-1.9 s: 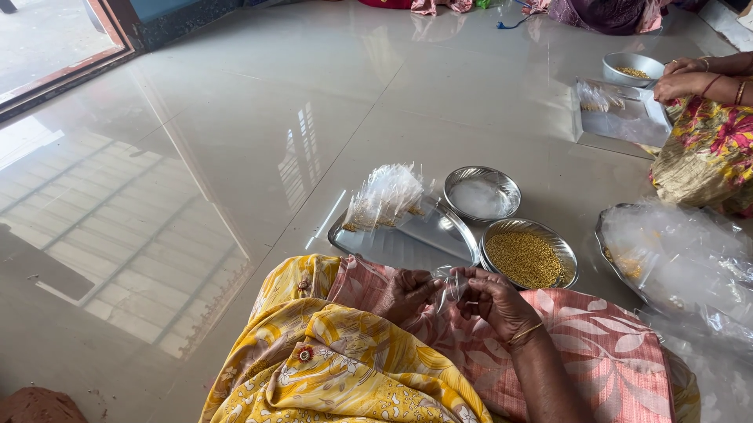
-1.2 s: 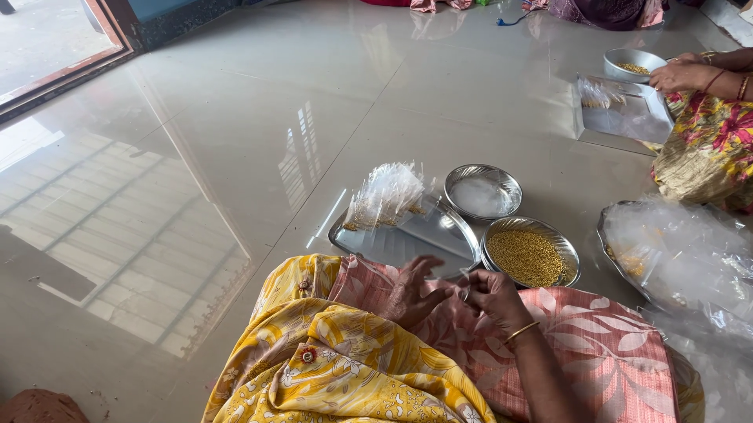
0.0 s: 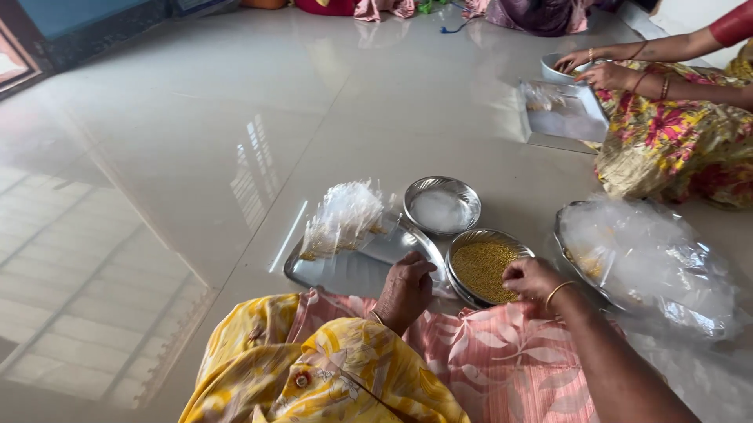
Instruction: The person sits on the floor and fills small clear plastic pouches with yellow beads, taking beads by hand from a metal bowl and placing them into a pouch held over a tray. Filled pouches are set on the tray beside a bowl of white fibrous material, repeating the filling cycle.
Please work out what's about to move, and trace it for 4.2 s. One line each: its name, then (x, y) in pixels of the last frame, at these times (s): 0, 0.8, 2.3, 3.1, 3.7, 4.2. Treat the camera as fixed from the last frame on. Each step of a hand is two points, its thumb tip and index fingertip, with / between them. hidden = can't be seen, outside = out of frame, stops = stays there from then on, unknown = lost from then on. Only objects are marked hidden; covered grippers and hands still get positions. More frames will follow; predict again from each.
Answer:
small clear plastic pouch: (439, 282) (444, 265) (483, 247) (474, 239) (471, 237) (467, 239)
left hand: (425, 276)/(433, 271) (432, 267)/(441, 260) (474, 225)/(474, 242) (470, 229)/(468, 234) (465, 229)/(463, 229) (459, 229)/(459, 229)
right hand: (503, 282)/(504, 279) (494, 246)/(484, 244) (513, 252)/(497, 243) (493, 248)/(491, 251) (484, 252)/(483, 252) (482, 248)/(480, 249)

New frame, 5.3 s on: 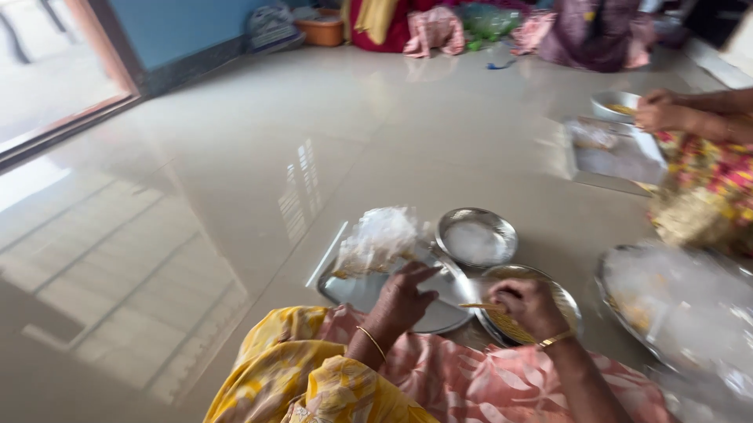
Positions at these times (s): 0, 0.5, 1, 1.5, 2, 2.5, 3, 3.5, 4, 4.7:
small clear plastic pouch: (469, 296) (402, 276) (353, 268) (356, 263) (347, 261) (341, 260) (341, 257) (341, 257) (341, 257) hidden
small clear plastic pouch: hidden hidden hidden hidden hidden hidden hidden hidden (478, 256) (469, 316)
left hand: (434, 294)/(438, 269) (328, 271)/(356, 286) (321, 269)/(354, 277) (327, 263)/(353, 278) (318, 266)/(347, 280) (317, 266)/(352, 275) (322, 265)/(355, 273) (366, 251)/(381, 274) (399, 270)/(397, 291) (448, 312)/(450, 315)
right hand: (497, 292)/(492, 293) (440, 280)/(436, 277) (377, 279)/(378, 277) (383, 282)/(390, 267) (377, 273)/(385, 256) (368, 277)/(369, 250) (376, 274)/(371, 267) (486, 265)/(491, 250) (477, 266)/(482, 263) (475, 329)/(484, 301)

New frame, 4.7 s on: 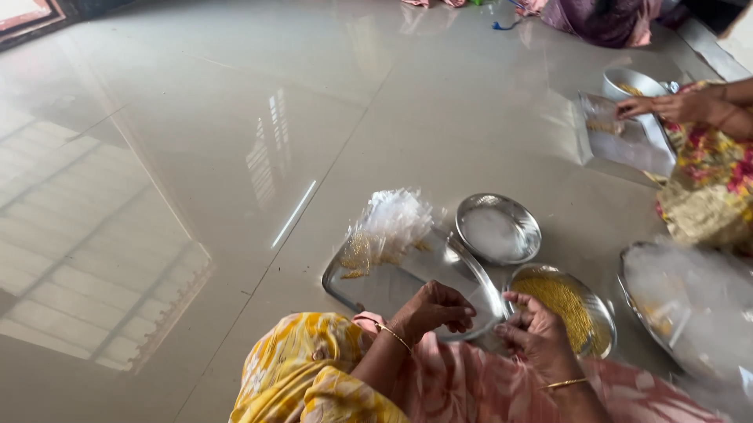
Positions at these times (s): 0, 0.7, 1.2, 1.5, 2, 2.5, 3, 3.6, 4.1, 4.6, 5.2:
small clear plastic pouch: (491, 315) (466, 360) (457, 362) (456, 363) (451, 365) (463, 360) (453, 367) (453, 363) (464, 354) (462, 350) (464, 361)
left hand: (469, 311)/(470, 313) (459, 349)/(452, 359) (451, 354)/(447, 365) (446, 353)/(444, 363) (444, 350)/(440, 364) (449, 351)/(452, 364) (438, 348)/(441, 347) (449, 354)/(445, 353) (446, 364)/(458, 364) (445, 371)/(467, 360) (447, 375)/(459, 364)
right hand: (497, 329)/(503, 298) (482, 357)/(470, 348) (455, 351)/(465, 363) (462, 336)/(472, 358) (463, 350)/(460, 357) (474, 339)/(481, 366) (457, 357)/(475, 370) (449, 377)/(458, 378) (479, 355)/(492, 365) (477, 364)/(491, 372) (547, 332)/(549, 330)

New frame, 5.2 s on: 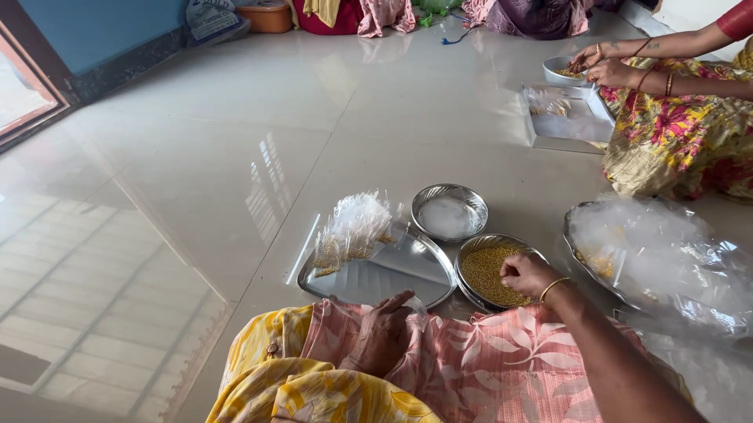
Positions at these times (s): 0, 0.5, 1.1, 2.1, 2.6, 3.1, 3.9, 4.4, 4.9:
small clear plastic pouch: (414, 308) (435, 298) (491, 266) (494, 260) (483, 249) (472, 249) (465, 251) (464, 257) (457, 263)
left hand: (401, 321)/(409, 311) (422, 299)/(432, 291) (486, 261)/(487, 256) (475, 245)/(482, 238) (467, 232)/(470, 229) (457, 226)/(459, 224) (443, 238)/(454, 232) (448, 242)/(454, 236) (442, 243)/(447, 241)
right hand: (501, 280)/(504, 279) (486, 281)/(474, 272) (528, 241)/(516, 233) (519, 257)/(511, 249) (491, 240)/(481, 245) (481, 249)/(483, 243) (476, 250)/(480, 245) (476, 236)/(465, 240) (471, 249)/(467, 252)

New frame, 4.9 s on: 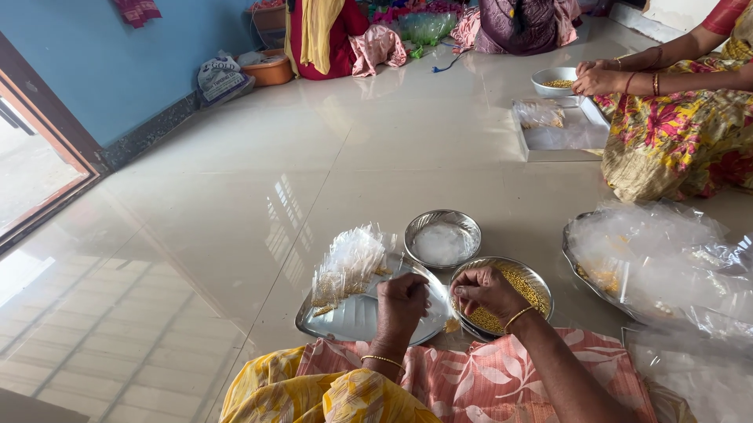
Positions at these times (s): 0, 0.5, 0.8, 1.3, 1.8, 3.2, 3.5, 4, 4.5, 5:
small clear plastic pouch: (442, 305) (419, 293) (425, 291) (428, 295) (431, 294) (419, 305) (420, 307) (425, 320) (382, 300) (348, 290)
left hand: (425, 286)/(431, 284) (397, 282)/(394, 283) (409, 284)/(408, 285) (426, 289)/(420, 291) (426, 297)/(426, 294) (410, 294)/(416, 303) (408, 288)/(411, 304) (418, 318)/(415, 317) (307, 295)/(325, 305) (302, 290)/(330, 296)
right hand: (456, 291)/(453, 294) (429, 309)/(438, 294) (435, 296)/(443, 294) (433, 297)/(443, 296) (435, 295)/(445, 293) (426, 309)/(432, 304) (426, 307)/(435, 306) (426, 323)/(427, 314) (400, 295)/(397, 294) (351, 288)/(352, 286)

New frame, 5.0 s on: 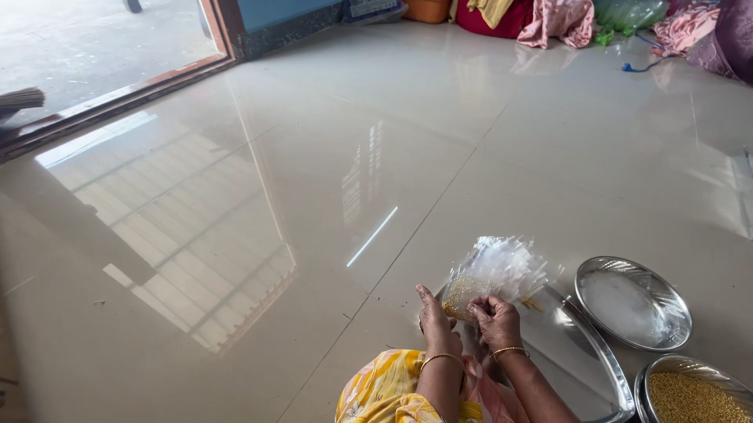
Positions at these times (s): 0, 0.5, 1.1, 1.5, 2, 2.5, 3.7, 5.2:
right hand: (471, 306)/(471, 304) (477, 318)/(494, 304) (468, 306)/(488, 305) (473, 318)/(474, 315) (463, 322)/(471, 308) (478, 318)/(493, 302) (466, 345)/(472, 346) (482, 313)/(488, 303)

